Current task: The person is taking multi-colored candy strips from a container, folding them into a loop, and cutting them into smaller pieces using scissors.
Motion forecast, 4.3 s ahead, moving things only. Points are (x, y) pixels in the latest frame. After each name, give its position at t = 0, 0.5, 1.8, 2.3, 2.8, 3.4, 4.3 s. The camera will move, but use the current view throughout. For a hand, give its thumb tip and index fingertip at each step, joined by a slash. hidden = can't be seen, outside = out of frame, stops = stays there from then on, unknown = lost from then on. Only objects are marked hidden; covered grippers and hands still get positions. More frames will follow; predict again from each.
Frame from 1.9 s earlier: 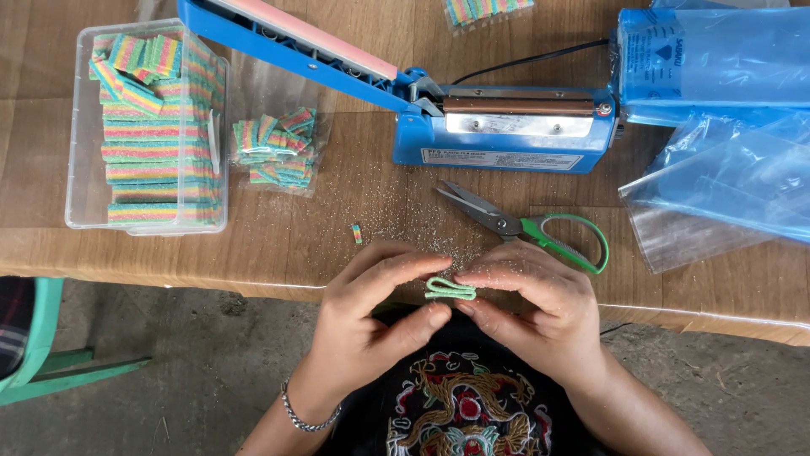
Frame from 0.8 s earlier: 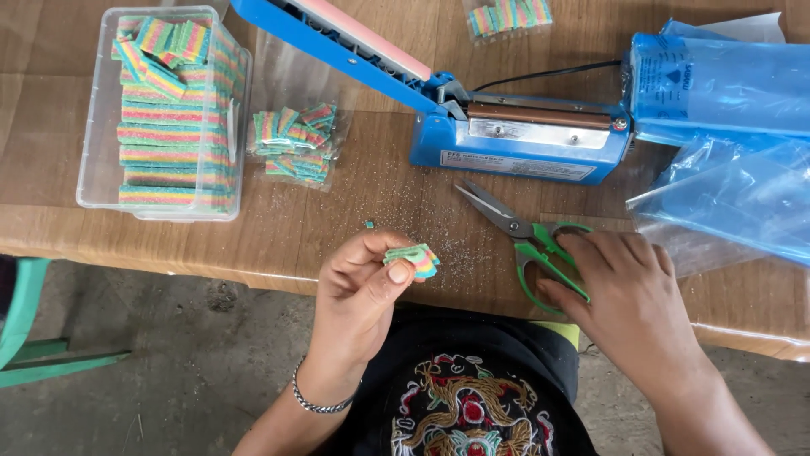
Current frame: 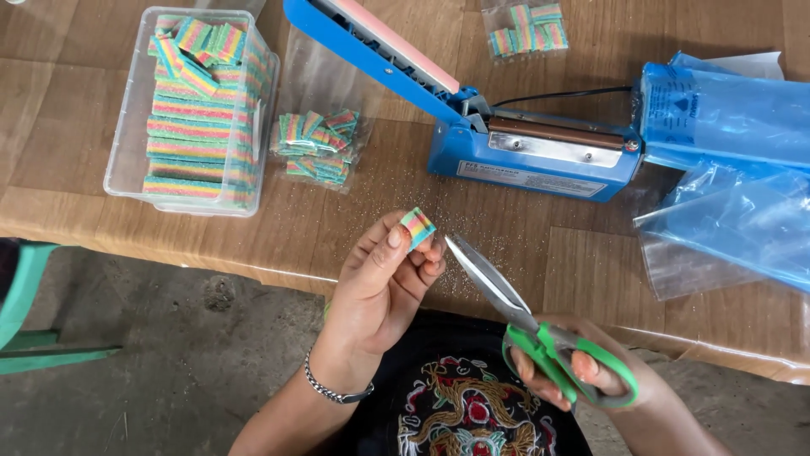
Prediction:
green-handled scissors: (532, 332) (531, 344) (521, 347) (532, 348) (551, 263) (560, 248) (600, 385)
rainbow candy strip: (416, 228) (431, 241) (442, 269) (444, 265) (482, 300) (487, 284) (475, 313)
left hand: (399, 233)/(414, 233) (413, 248)/(425, 232) (440, 275)/(446, 261) (439, 272)/(443, 254) (487, 296)/(486, 287) (489, 309)/(482, 273) (469, 308)/(477, 305)
right hand: (579, 360)/(528, 376) (574, 378)/(521, 393) (553, 379)/(522, 391) (563, 396)/(528, 390) (502, 313)/(504, 277) (500, 297)/(505, 276) (646, 421)/(582, 416)

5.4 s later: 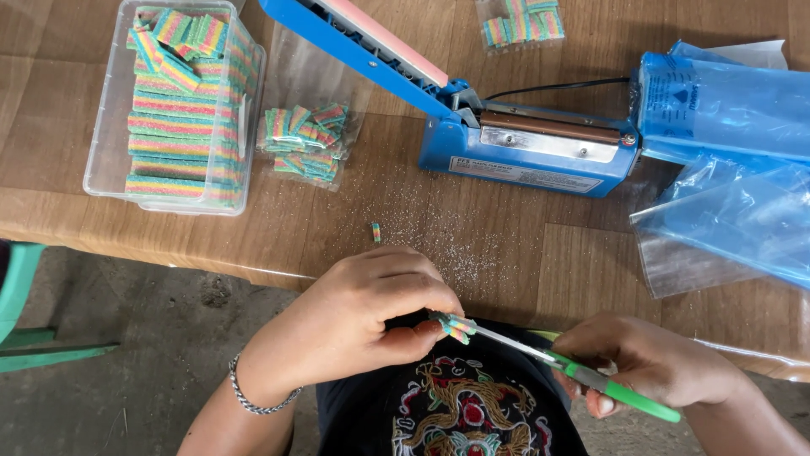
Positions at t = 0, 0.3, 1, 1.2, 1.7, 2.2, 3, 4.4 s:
green-handled scissors: (570, 367) (568, 368) (594, 308) (623, 270) (617, 260) (598, 264) (585, 251) (595, 255)
rainbow candy strip: (456, 327) (455, 328) (309, 192) (114, 76) (166, 50) hidden hidden hidden
rainbow candy strip: hidden hidden hidden hidden hidden hidden (181, 127) (465, 279)
left hand: (448, 319)/(454, 318) (447, 319)/(454, 317) (300, 199)/(294, 195) (124, 96)/(120, 86) (174, 60)/(151, 53) (137, 142)/(116, 122) (153, 137)/(123, 125) (465, 330)/(461, 316)
right hand: (573, 404)/(584, 398) (572, 389)/(585, 404) (606, 343)/(594, 319) (607, 303)/(609, 292) (604, 294)/(601, 291) (609, 304)/(620, 281) (613, 283)/(639, 248) (482, 299)/(476, 287)

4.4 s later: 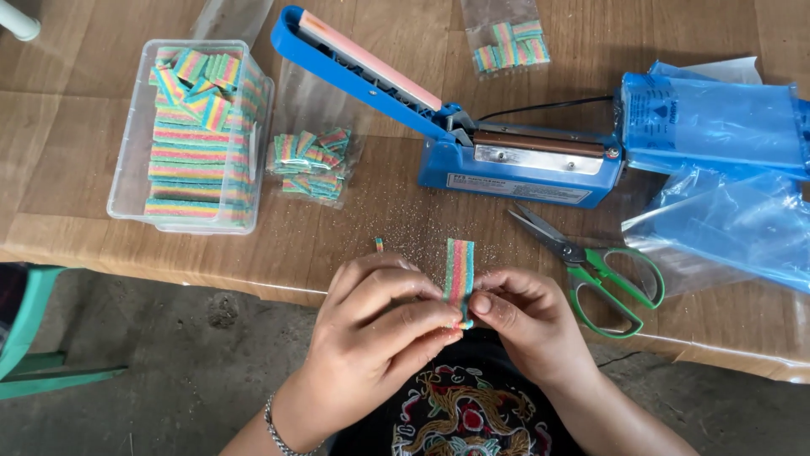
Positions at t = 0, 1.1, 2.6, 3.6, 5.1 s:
rainbow candy strip: (458, 281) (451, 288) (461, 309) (463, 311) (401, 254)
left hand: (458, 327)/(453, 313) (460, 319)/(453, 283) (458, 315)/(454, 289) (454, 318)/(453, 298) (385, 265)/(395, 250)
right hand: (477, 301)/(471, 291) (466, 316)/(464, 303) (469, 318)/(470, 291) (469, 320)/(470, 298) (596, 331)/(603, 276)

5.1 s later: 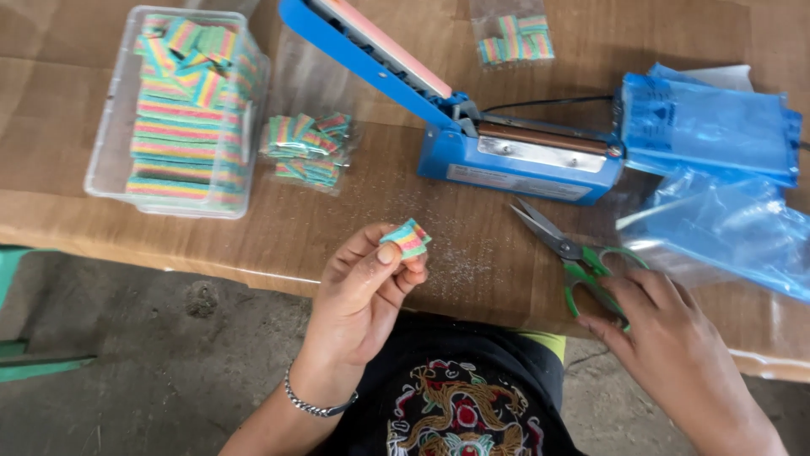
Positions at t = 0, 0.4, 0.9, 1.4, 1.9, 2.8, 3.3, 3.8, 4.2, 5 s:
green-handled scissors: (577, 258) (580, 259) (572, 357) (526, 369) (522, 356) (530, 349) (567, 281) (551, 263) (553, 251) (586, 375)
rainbow candy strip: (406, 239) (423, 244) (432, 235) (440, 252) (455, 277) (457, 281) (478, 283) (488, 287) (471, 261) (478, 301)
left hand: (390, 251)/(400, 236) (405, 255)/(412, 236) (414, 248)/(421, 230) (421, 265)/(429, 243) (443, 288)/(445, 263) (447, 294)/(448, 267) (466, 286)/(467, 277) (471, 280)/(476, 281) (474, 279)/(470, 253) (472, 303)/(476, 290)
right hand: (590, 324)/(599, 270) (600, 316)/(608, 266) (593, 407)/(547, 367) (561, 406)/(509, 396) (553, 393)/(510, 392) (555, 381)/(527, 393) (517, 337)/(516, 285) (493, 298)/(501, 279) (486, 275)/(496, 260) (628, 419)/(576, 410)

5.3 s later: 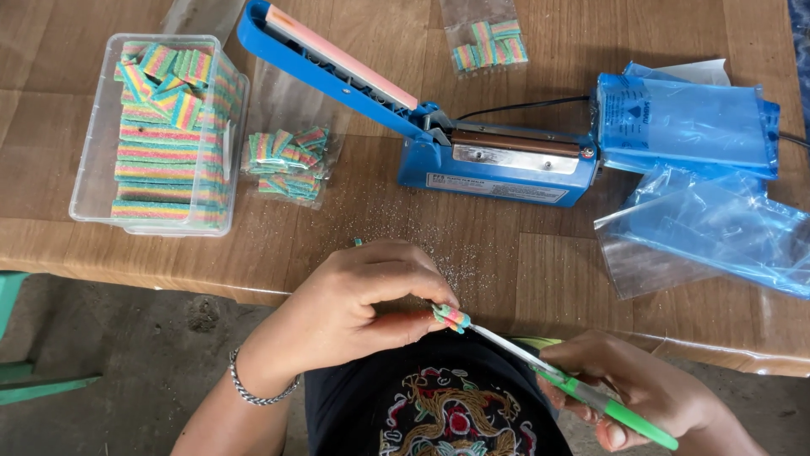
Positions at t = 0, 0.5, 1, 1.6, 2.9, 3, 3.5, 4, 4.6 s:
green-handled scissors: (559, 377) (542, 356) (548, 345) (642, 243) (640, 255) (630, 254) (582, 259) (527, 255) (534, 254)
rainbow candy strip: (452, 318) (441, 318) (424, 295) (119, 67) hidden hidden hidden hidden hidden
rainbow candy strip: hidden hidden hidden hidden hidden hidden (160, 128) (232, 193) (486, 278)
left hand: (444, 319)/(450, 308) (437, 319)/(437, 311) (419, 300)/(416, 292) (123, 81)/(112, 78) (128, 160)/(115, 150) (137, 145)/(119, 143) (124, 136)/(109, 136) (182, 186)/(160, 194) (463, 322)/(466, 327)
right hand: (594, 424)/(562, 411) (553, 390)/(561, 393) (574, 388)/(569, 386) (616, 274)/(595, 271) (617, 275)/(595, 272) (601, 278)/(587, 276) (564, 293)/(569, 282) (551, 293)/(560, 261) (502, 281)/(472, 265)

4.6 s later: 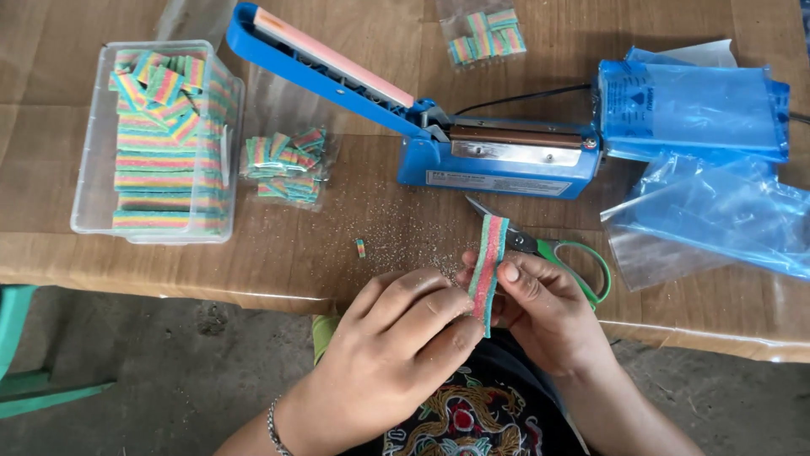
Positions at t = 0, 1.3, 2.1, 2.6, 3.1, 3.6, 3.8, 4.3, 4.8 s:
rainbow candy strip: (487, 272) (487, 267) (479, 262) (474, 285) (472, 282) (472, 289) (473, 287) (478, 294) (478, 294)
left hand: (464, 317)/(468, 323) (481, 294)/(467, 247) (479, 289)/(472, 250) (475, 300)/(473, 273) (463, 298)/(464, 272) (470, 300)/(464, 270) (466, 300)/(466, 266) (466, 302)/(469, 276) (464, 300)/(468, 274)
right hand: (505, 274)/(474, 259) (489, 300)/(475, 279) (487, 291)/(483, 276) (485, 296)/(501, 282) (483, 301)/(490, 270) (478, 299)/(484, 277) (480, 300)/(484, 280) (480, 311)/(486, 274) (476, 321)/(482, 279)

